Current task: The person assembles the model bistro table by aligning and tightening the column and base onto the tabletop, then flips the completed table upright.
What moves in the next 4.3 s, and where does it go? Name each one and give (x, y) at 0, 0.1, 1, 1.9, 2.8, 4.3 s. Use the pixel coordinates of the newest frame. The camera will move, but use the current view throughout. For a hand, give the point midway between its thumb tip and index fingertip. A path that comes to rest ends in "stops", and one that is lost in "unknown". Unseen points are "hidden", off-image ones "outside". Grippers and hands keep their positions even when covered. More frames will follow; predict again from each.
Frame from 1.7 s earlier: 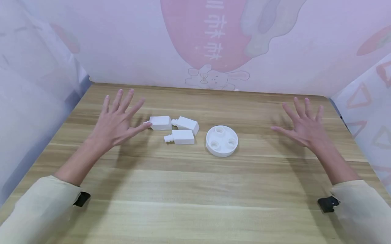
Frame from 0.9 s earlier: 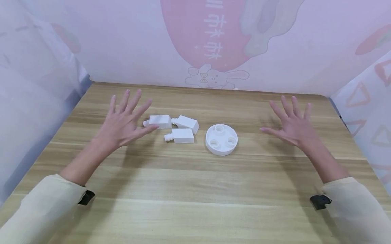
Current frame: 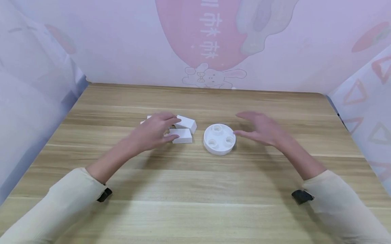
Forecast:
white square leg with threaded tip: (180, 136) (180, 136) (181, 137) (191, 130) (207, 128) (211, 138)
left hand: (172, 129) (173, 131) (178, 135) (187, 129) (199, 124) (205, 137)
right hand: (228, 124) (224, 128) (217, 139) stops

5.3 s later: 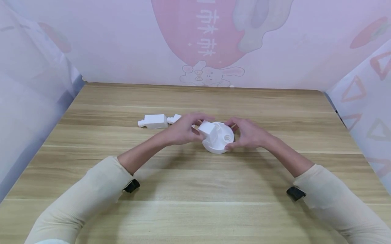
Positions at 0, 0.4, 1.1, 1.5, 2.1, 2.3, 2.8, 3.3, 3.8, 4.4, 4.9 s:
white square leg with threaded tip: (208, 131) (209, 131) (211, 130) (212, 130) (213, 130) (214, 129) (216, 130) (217, 137) (215, 136) (209, 137) (210, 136)
left hand: (202, 129) (202, 128) (204, 127) (205, 125) (206, 127) (209, 128) (211, 127) (211, 135) (209, 137) (205, 138) (204, 136)

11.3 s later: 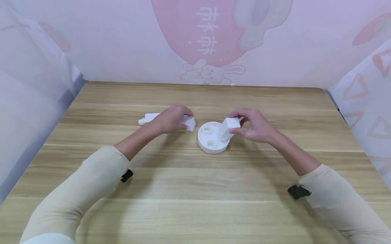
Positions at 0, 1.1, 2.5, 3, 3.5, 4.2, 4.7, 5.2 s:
white square leg with threaded tip: (186, 123) (189, 120) (214, 135) (218, 139) (214, 139) (210, 138) (207, 135) (208, 133)
left hand: (182, 122) (184, 117) (207, 134) (213, 139) (208, 138) (205, 139) (201, 134) (202, 131)

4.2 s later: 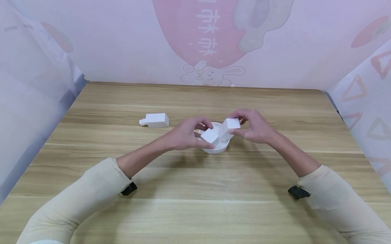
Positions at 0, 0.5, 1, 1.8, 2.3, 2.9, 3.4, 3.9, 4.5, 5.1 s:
left hand: (206, 139) (202, 134) (203, 131) (209, 130) (210, 133) (206, 142) stops

